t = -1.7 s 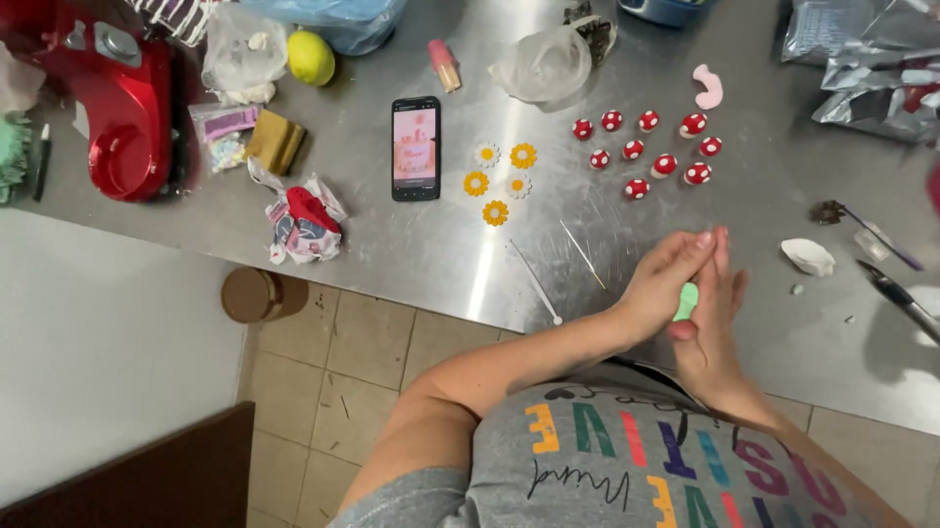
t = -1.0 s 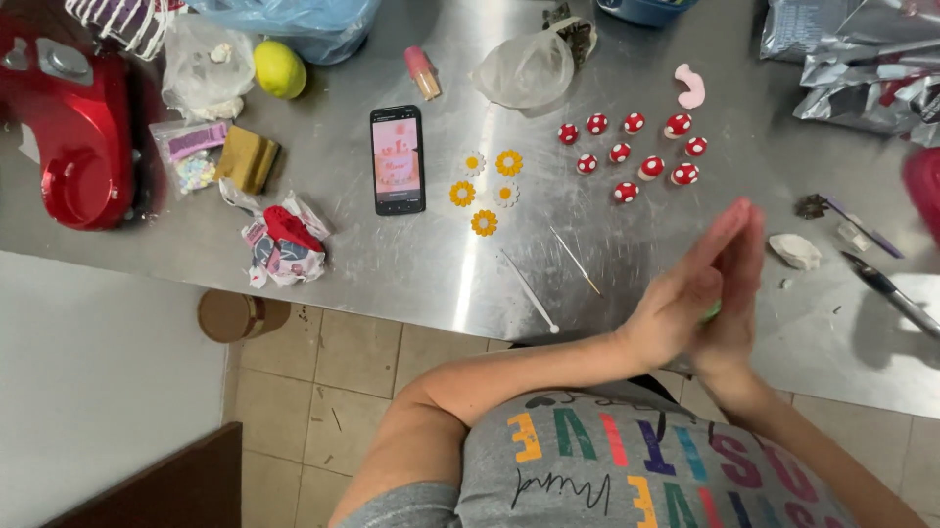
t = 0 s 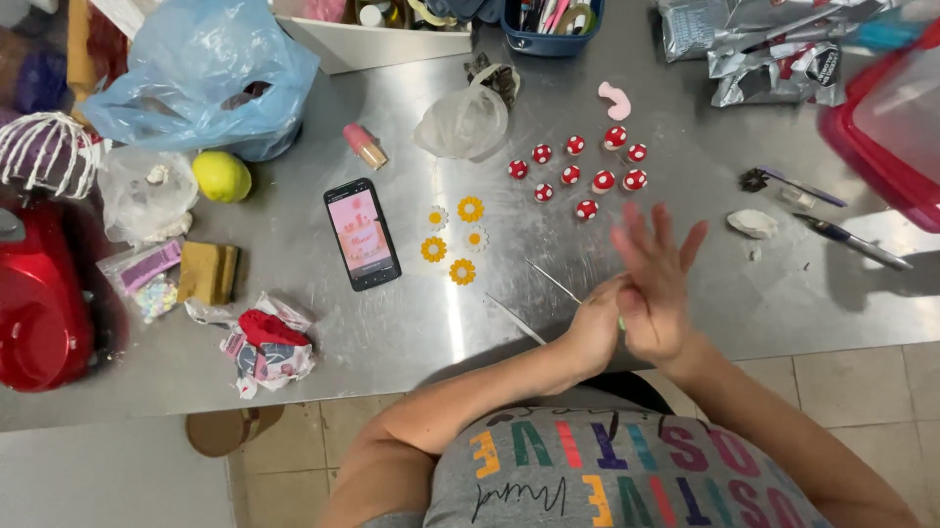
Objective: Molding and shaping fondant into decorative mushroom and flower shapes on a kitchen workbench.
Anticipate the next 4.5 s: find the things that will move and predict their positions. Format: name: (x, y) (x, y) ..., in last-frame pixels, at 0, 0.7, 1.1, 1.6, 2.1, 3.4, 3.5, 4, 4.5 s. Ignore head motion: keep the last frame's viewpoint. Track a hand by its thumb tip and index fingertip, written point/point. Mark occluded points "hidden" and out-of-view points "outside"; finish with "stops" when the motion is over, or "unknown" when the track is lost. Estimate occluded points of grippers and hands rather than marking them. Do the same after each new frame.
green fondant lump: (623, 323) (615, 297) hidden hidden hidden (661, 277) stops
craft knife with blue grip: (849, 239) (849, 239) (814, 220) (800, 239) (819, 230) (797, 250) (796, 254) (819, 213) (853, 225)
clear plastic knife cap: (796, 197) (796, 197) (796, 197) (796, 197) hidden (799, 210) (797, 214) (803, 181) (833, 183)
purple paintbrush: (803, 188) (803, 188) (803, 188) (803, 188) (803, 188) (803, 188) (803, 188) (803, 188) (741, 169)
small metal daisy cutter: (754, 180) (754, 180) (754, 180) (754, 180) (754, 180) (754, 180) (754, 180) (754, 180) (733, 172)
left hand: (630, 290)/(651, 297) (605, 242)/(638, 269) (639, 255)/(629, 299) (678, 294)/(655, 293) (755, 217)/(766, 208) (797, 221)/(783, 207) (799, 222)/(785, 209) (733, 222)/(727, 206) (715, 190)/(705, 170)
right hand: (619, 301)/(610, 234) (685, 272)/(687, 221) (796, 231)/(805, 214) (790, 245)/(797, 229) (820, 234)/(819, 227) (804, 255)/(796, 249) (804, 256)/(797, 250) (822, 218)/(835, 206) (736, 202)/(748, 184)

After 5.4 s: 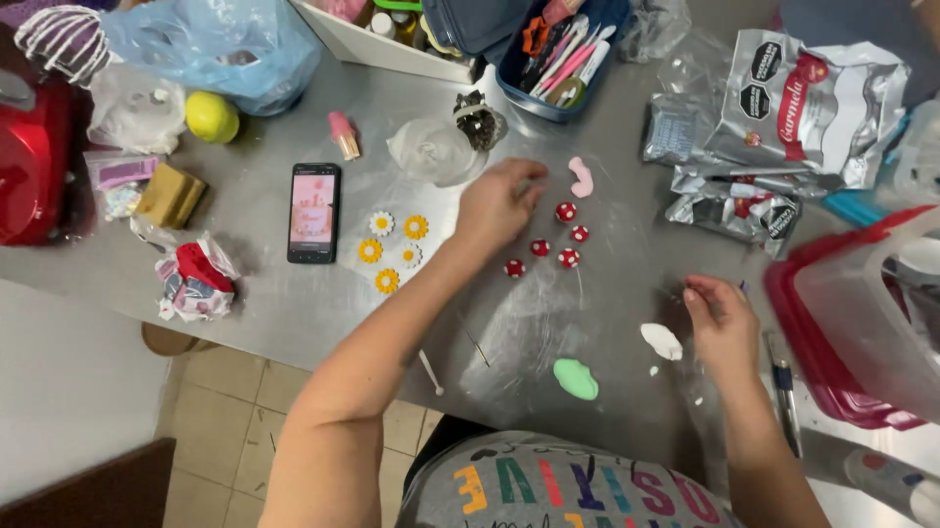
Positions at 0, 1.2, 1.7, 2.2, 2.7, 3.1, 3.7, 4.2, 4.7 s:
large metal flower cutter set: (477, 125) (477, 117) (486, 143) (468, 135) (456, 109) (486, 118) (495, 124) (490, 129) (475, 123)
cream masking tape band: (495, 123) hidden (471, 154) (456, 146) (432, 107) (465, 111) (480, 108) (472, 120) (463, 116)
small translucent plastic bag: (432, 150) (432, 150) (432, 150) (408, 176) (430, 173) stops
left hand: (543, 191)/(548, 174) (490, 149)/(469, 110) (460, 161)/(487, 137) (450, 150)/(485, 105) (455, 134)/(467, 85) (470, 127)/(483, 106) (481, 139)/(491, 89) (478, 132)/(481, 103) (471, 129)/(475, 103)
right hand: (686, 294)/(692, 281) (689, 272)/(686, 255) (570, 199)/(566, 180) (510, 171)/(523, 146) (499, 142)/(505, 118) (502, 121)/(509, 113) (515, 124)/(524, 122) (514, 128)/(520, 126) (515, 154)/(520, 145)

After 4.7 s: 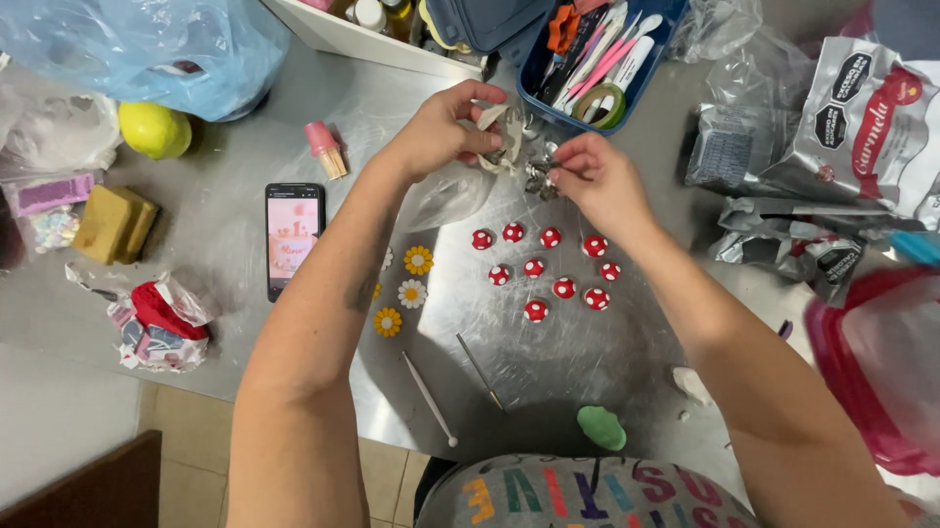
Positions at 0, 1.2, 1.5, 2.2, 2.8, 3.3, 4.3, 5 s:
medium metal daisy cutter: hidden hidden hidden (514, 146) (606, 146) (710, 270) (731, 477) (712, 482)
large metal flower cutter set: (507, 136) (517, 138) (518, 139) (513, 132) (510, 129) (518, 109) stops
cream masking tape band: (491, 125) (499, 130) (499, 139) (492, 158) (473, 139) (468, 110) stops
shiny metal butterfly cutter: (545, 157) hidden hidden hidden (566, 166) stops
left hand: (499, 142)/(504, 104) (488, 154)/(516, 116) (491, 160)/(518, 118) (492, 176)/(508, 149) (445, 143)/(479, 110) (449, 84)/(450, 99) (648, 407)/(654, 399) (686, 414)/(684, 405)
right hand: (552, 172)/(559, 161) (525, 165)/(532, 162) (528, 153)/(531, 137) (530, 150)/(529, 141) (626, 152)/(624, 132) (730, 278)/(728, 261) (746, 475)/(742, 458) (723, 435)/(734, 432)

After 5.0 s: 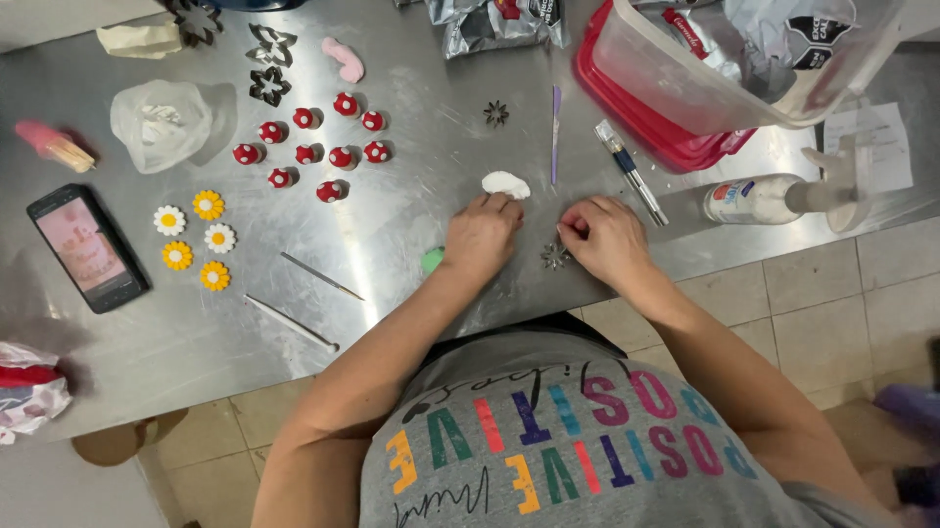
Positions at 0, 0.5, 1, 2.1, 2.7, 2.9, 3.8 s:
green fondant lump: (435, 260) (435, 260) (435, 260) (392, 320) (297, 297) stops
white ball-tip modelling tool: (291, 323) (291, 323) (291, 323) (291, 323) (253, 340) (195, 334) (82, 372)
thin metallic brush: (322, 276) (322, 276) (322, 276) (322, 276) (315, 263) (334, 255) (102, 354)
left hand: (516, 224)/(513, 218) (533, 232)/(526, 221) (506, 232)/(498, 217) (436, 334)/(416, 298) (276, 336)/(268, 334) (218, 332)/(220, 329) (103, 351)/(110, 354)
right hand: (561, 229)/(568, 221) (540, 236)/(543, 229) (558, 222)/(554, 215) (446, 309)/(436, 288) (343, 280)/(346, 249) (364, 273)/(371, 249) (128, 345)/(119, 326)

